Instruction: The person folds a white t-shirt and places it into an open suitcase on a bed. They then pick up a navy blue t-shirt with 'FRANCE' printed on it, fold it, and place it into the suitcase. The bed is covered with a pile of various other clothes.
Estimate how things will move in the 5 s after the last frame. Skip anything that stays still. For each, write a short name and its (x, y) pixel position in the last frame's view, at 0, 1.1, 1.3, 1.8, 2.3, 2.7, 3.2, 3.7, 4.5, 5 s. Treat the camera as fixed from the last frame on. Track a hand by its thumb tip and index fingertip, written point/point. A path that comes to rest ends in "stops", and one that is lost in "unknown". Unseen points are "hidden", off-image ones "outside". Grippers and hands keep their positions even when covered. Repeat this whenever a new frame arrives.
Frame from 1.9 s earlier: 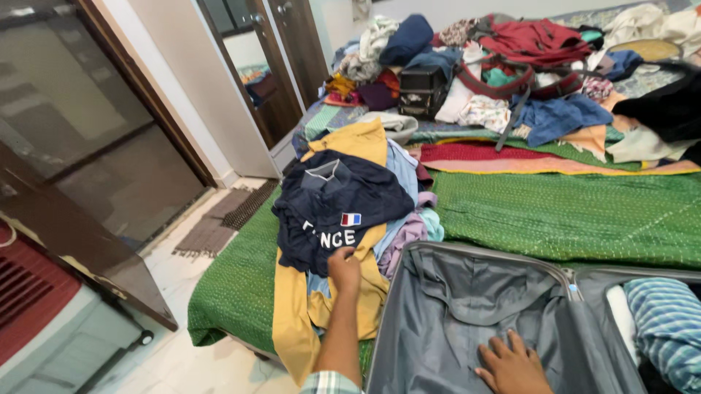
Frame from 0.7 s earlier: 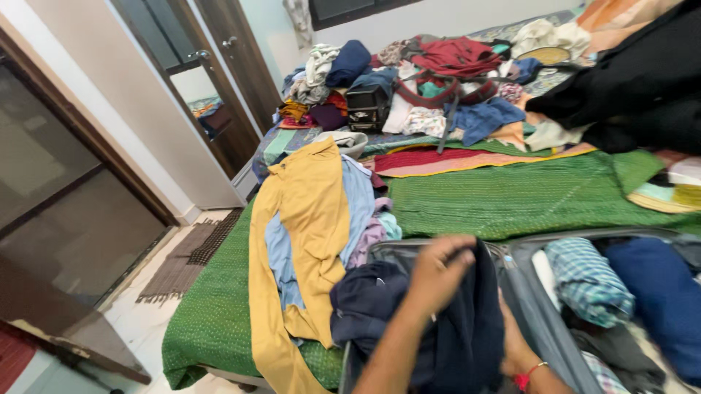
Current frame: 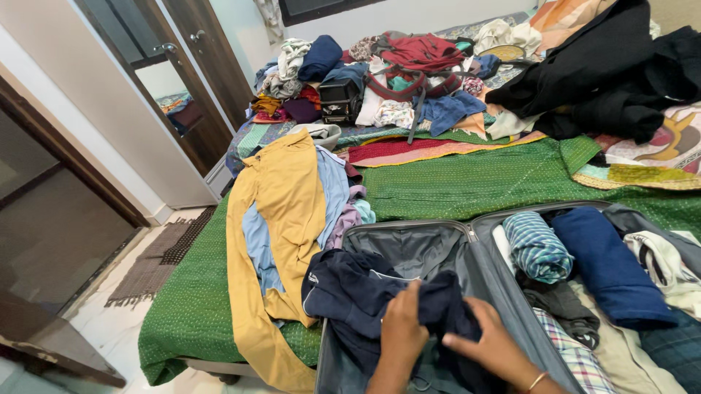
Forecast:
navy FRANCE polo shirt: (394, 310) (403, 319) (410, 319) (412, 306) (420, 312) (417, 319) (426, 326) stops
left hand: (416, 322)/(417, 280) (389, 296)/(357, 281) (395, 282)/(383, 266) (397, 314)/(369, 291) (381, 306)/(385, 297) (415, 295)/(415, 285) (430, 315)/(425, 299) (436, 304)/(432, 304) stops
right hand: (449, 339)/(465, 298) (462, 380)/(459, 382) (455, 377)/(459, 392) (452, 359)/(459, 309) (480, 316)/(480, 295) (434, 292)/(436, 284) (450, 313)/(454, 299) (443, 305)/(442, 303) (445, 300)/(448, 309) (441, 301)/(441, 308)

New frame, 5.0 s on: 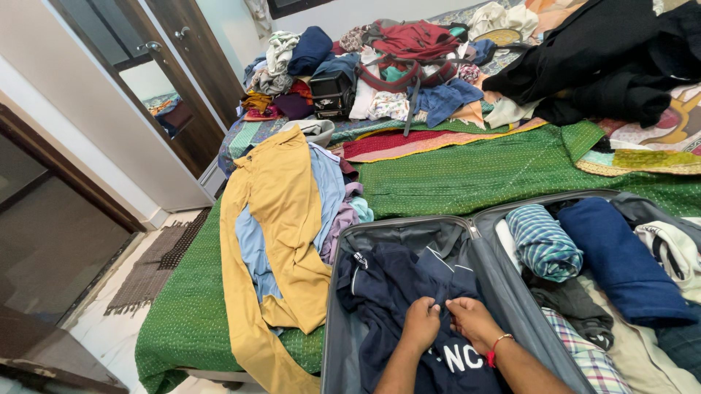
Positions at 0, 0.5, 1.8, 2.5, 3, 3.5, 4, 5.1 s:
navy FRANCE polo shirt: (429, 327) (430, 327) (429, 328) (428, 331) (424, 329) (428, 329) (423, 308) (423, 312)
left hand: (437, 305)/(433, 301) (438, 307)/(435, 307) (434, 311)/(436, 317) (439, 316)/(446, 312) (440, 313)/(431, 302) (441, 313)/(437, 306) (443, 308)/(436, 302) (444, 316)/(437, 309)
right hand: (446, 301)/(446, 308) (444, 312)/(442, 307) (443, 318)/(446, 310) (445, 318)/(442, 308) (444, 304)/(446, 312) stops

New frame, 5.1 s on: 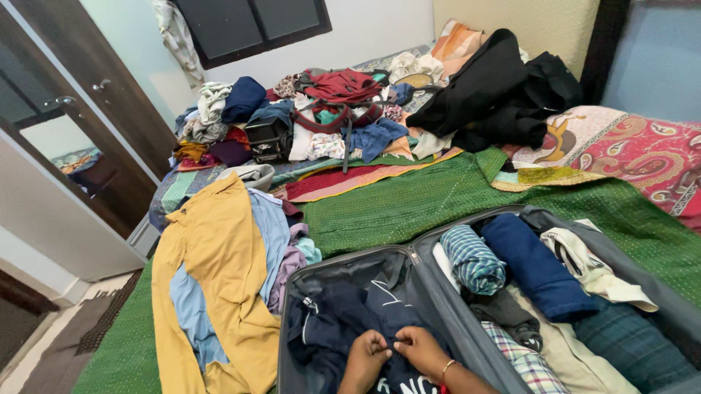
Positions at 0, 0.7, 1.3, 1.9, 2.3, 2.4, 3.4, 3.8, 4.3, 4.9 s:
navy FRANCE polo shirt: (372, 352) (379, 367) stops
left hand: (392, 352)/(385, 346) (387, 351)/(375, 349) (382, 360)/(385, 339) (388, 350)/(379, 337) (387, 356)/(376, 346) (386, 357)/(376, 347) (387, 353)/(382, 344) (388, 352)/(383, 346) (385, 337)/(378, 330) (383, 334)/(374, 333)
right hand: (392, 344)/(392, 341) (388, 354)/(391, 343) (391, 362)/(393, 357) (392, 351)/(392, 348) (394, 350)/(391, 349) (394, 349)/(392, 347) (391, 347)/(391, 351) (390, 351)/(389, 347) (391, 336)/(388, 336) (395, 333)/(392, 331)

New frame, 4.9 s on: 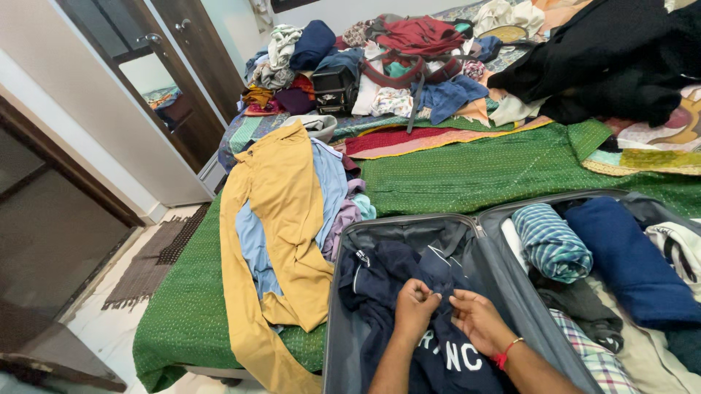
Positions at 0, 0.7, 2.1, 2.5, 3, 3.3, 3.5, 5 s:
left hand: (440, 295)/(430, 292) (439, 303)/(428, 298) (443, 308)/(445, 297) (441, 305)/(443, 296) (442, 300)/(443, 290) (443, 302)/(444, 294) (439, 302)/(440, 294) (440, 301)/(424, 299)
right hand: (451, 297)/(448, 294) (443, 309)/(446, 298) (455, 308)/(446, 302) (454, 300)/(451, 296) (456, 302)/(453, 292) (455, 301)/(451, 293) (450, 303)/(448, 297) (447, 296)/(445, 291)

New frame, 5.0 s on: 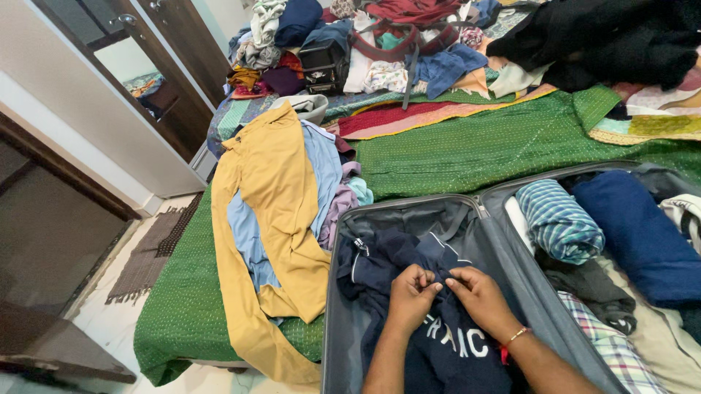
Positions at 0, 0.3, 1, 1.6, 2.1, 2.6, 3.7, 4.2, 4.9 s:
left hand: (439, 286)/(423, 286) (439, 288)/(422, 289) (438, 283)/(425, 277) (438, 283)/(420, 277) (439, 284)/(419, 279) (436, 279)/(421, 277) (438, 283)/(418, 288) (437, 288)/(430, 280) (450, 288)/(445, 284)
right hand: (447, 281)/(445, 276) (450, 282)/(442, 282) (448, 283)/(439, 283) (446, 285)/(440, 282) (450, 284)/(441, 282) (448, 278)/(441, 278) (446, 289)/(449, 279) (447, 300)/(450, 291) (459, 297)/(452, 283)

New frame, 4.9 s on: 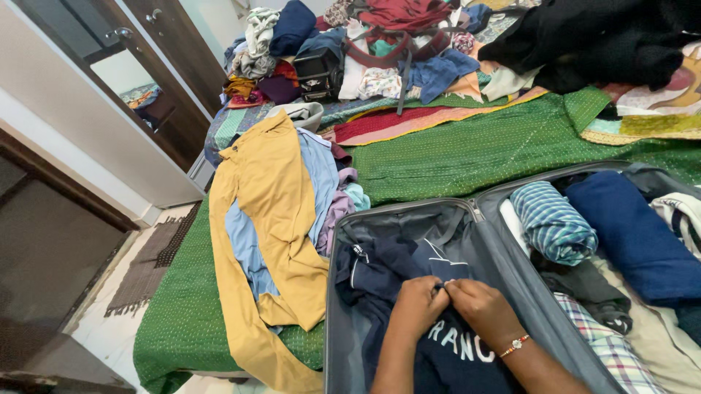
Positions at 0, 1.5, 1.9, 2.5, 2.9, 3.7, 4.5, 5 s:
left hand: (446, 290)/(442, 286) (435, 282)/(424, 274) (442, 287)/(436, 277) (432, 273)/(427, 273) (422, 275)/(403, 261) (421, 274)/(402, 253) (435, 270)/(424, 265) (433, 272)/(433, 266)
right hand: (455, 299)/(449, 285) (450, 282)/(444, 272) (455, 275)/(454, 273) (455, 271)/(446, 272) (462, 266)/(453, 262) (468, 276)/(460, 273) (455, 269)/(452, 264) (445, 279)/(449, 273)

